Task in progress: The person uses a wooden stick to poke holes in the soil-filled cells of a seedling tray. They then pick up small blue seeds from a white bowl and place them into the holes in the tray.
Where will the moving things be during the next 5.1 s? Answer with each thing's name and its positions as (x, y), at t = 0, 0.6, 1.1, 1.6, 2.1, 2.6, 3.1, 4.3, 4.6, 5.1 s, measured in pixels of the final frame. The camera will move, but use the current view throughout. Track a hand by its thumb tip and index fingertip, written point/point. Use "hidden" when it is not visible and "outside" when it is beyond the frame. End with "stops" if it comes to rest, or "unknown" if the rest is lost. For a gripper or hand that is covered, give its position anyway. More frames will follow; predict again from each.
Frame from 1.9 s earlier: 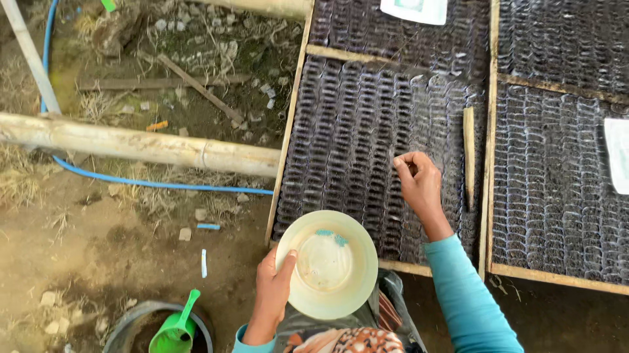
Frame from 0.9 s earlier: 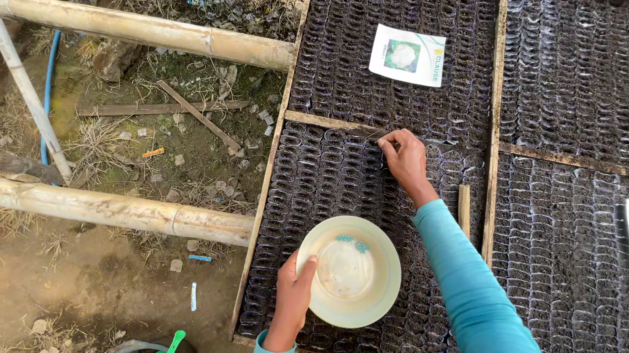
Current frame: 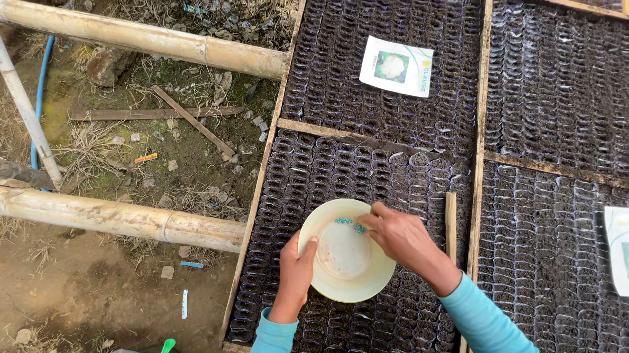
white plastic bowl: (347, 250) (346, 241) (346, 244) (343, 246) (347, 249) (345, 251) (342, 251) (339, 255) (340, 256) (342, 263)
left hand: (315, 239)/(321, 228) (316, 231)/(322, 221) (314, 234)/(319, 222) (310, 236)/(316, 225) (315, 238)/(321, 226) (314, 240)/(319, 228) (311, 240)/(316, 229) (306, 245)/(312, 234) (307, 246)/(313, 234) (311, 250)/(317, 240)
right hand: (366, 232)/(361, 222) (361, 219)/(368, 223) (366, 166)/(366, 169) (367, 175)/(367, 177) (363, 221)/(361, 217) (369, 226)/(366, 231) (368, 229)/(364, 235) (369, 183)/(373, 189) (366, 192)/(367, 194) (365, 247)/(353, 238)

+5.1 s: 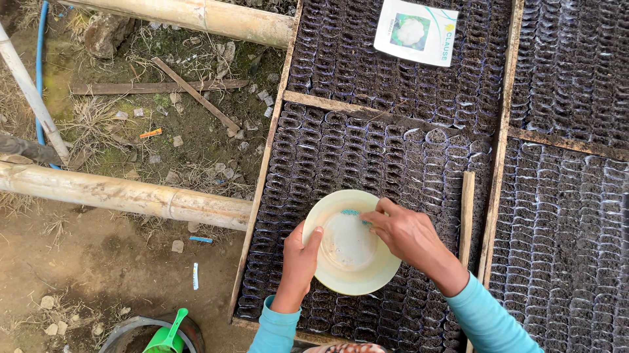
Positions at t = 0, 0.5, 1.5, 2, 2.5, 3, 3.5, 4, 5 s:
white plastic bowl: (352, 242) (350, 244) (347, 246) (346, 253) (347, 258) (345, 264) (344, 268) (343, 268) (339, 271)
left hand: (320, 229)/(326, 219) (318, 231)/(325, 222) (313, 233)/(320, 220) (313, 240)/(321, 227) (315, 244)/(322, 233) (313, 250)/(321, 238) (312, 252)/(320, 240) (311, 252)/(318, 241) (305, 257)/(313, 245)
right hand: (376, 227)/(364, 217) (368, 220)/(375, 226) (383, 179)/(386, 183) (380, 183)/(382, 187) (377, 211)/(377, 211) (377, 242)/(371, 247) (372, 245)/(351, 236) (357, 246)/(370, 249) (375, 190)/(384, 198)

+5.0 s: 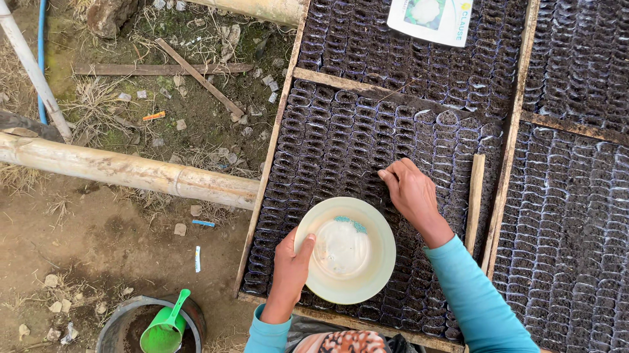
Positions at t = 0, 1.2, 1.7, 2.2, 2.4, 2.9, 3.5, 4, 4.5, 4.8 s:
white plastic bowl: (345, 252) (340, 258) (340, 262) (340, 261) (340, 261) (338, 260) (337, 261) (336, 263) (333, 266) (333, 269)
thin twig: (398, 90) (398, 90) (379, 105) (403, 146) (401, 170) (398, 175) (398, 175) (396, 190) (391, 193) (385, 180)
left hand: (312, 237)/(320, 225) (307, 245)/(315, 234) (307, 248)/(314, 237) (307, 248)/(314, 234) (307, 247)/(313, 234) (305, 248)/(312, 236) (305, 248)/(310, 237) (303, 251)/(309, 238) (299, 253)/(308, 241) (299, 257)/(307, 248)
right hand: (383, 173)/(391, 181) (379, 171)/(392, 183) (379, 108)/(375, 102) (416, 135)/(414, 139) (412, 168)/(414, 166) (411, 173)/(414, 172) (413, 174)/(414, 172) (412, 188)/(413, 186) (401, 198)/(398, 195) (393, 182)/(391, 180)

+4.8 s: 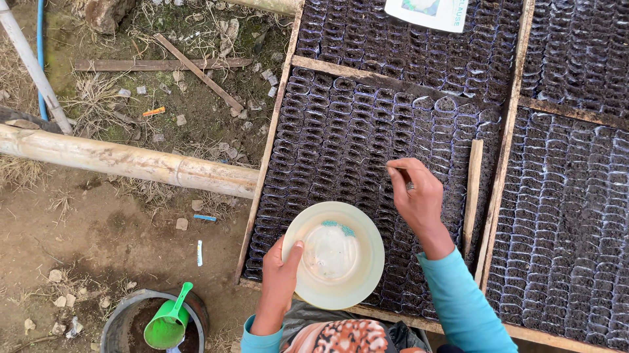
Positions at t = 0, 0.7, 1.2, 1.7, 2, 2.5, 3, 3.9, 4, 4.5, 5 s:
white plastic bowl: (333, 256) (342, 262) (341, 261) (338, 258) (336, 259) (342, 263) (341, 261) (335, 269) (334, 269) (334, 273) (327, 278)
left hand: (299, 244)/(307, 236) (310, 247)/(318, 238) (308, 245)/(318, 237) (306, 243)/(316, 235) (303, 245)/(311, 235) (309, 246)/(318, 236) (308, 245)/(317, 236) (302, 255)/(311, 246) (301, 256)/(309, 245) (300, 258)/(309, 249) (297, 259)/(306, 250)
right hand: (392, 168)/(389, 166) (373, 238)/(352, 231) (369, 237)/(365, 240) (366, 233)/(365, 239) (381, 193)/(380, 198) (372, 215)/(372, 217) (364, 235)/(368, 242) (374, 189)/(381, 195) (376, 192)/(382, 198) (377, 200)/(377, 205) (359, 261)/(357, 265)

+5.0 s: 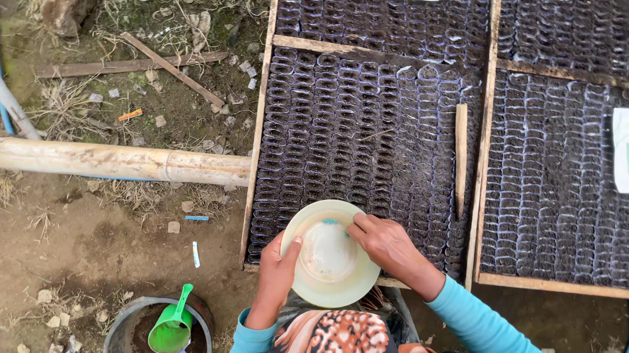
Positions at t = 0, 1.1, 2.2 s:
right hand: (359, 233)/(358, 237) (368, 178)/(375, 185) (363, 192)/(365, 197)

